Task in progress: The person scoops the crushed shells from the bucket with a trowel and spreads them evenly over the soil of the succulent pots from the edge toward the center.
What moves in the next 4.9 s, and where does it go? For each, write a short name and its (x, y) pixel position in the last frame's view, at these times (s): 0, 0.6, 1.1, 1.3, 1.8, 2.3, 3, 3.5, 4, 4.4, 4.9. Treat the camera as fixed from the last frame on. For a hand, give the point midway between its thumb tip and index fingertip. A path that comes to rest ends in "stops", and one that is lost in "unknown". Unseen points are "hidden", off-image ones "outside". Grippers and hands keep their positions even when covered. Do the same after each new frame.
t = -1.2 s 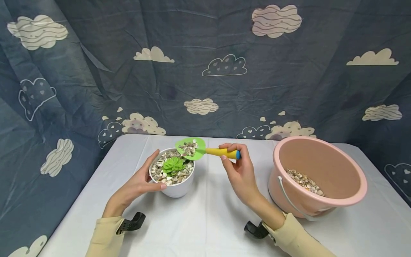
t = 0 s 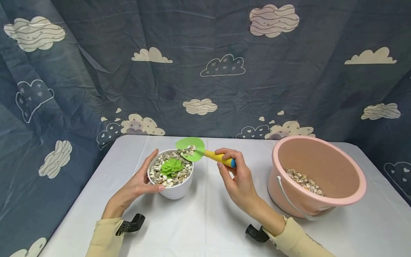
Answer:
green trowel with yellow handle: (205, 153) (206, 155) (207, 156) (207, 157) (209, 155) (220, 153) (248, 143) (282, 140) (320, 137) (348, 137) (340, 153)
right hand: (226, 162) (228, 165) (228, 169) (228, 170) (232, 166) (252, 153) (286, 145) (329, 144) (372, 146) (408, 138) (394, 139)

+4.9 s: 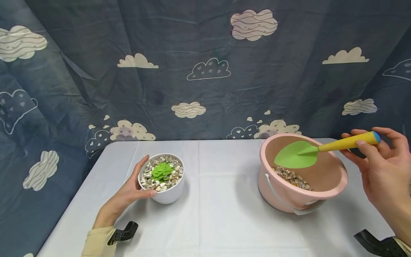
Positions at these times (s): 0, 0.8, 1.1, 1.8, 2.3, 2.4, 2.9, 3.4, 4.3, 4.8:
green trowel with yellow handle: (320, 148) (303, 167) (301, 169) (296, 167) (296, 166) (296, 167) (294, 166) (293, 165) (294, 170) (294, 170)
left hand: (160, 171) (160, 171) (160, 171) (159, 171) (160, 171) (160, 171) (160, 171) (160, 171) (160, 170) (159, 159)
right hand: (367, 133) (319, 140) (310, 145) (304, 143) (304, 142) (305, 142) (304, 140) (302, 139) (302, 143) (283, 150)

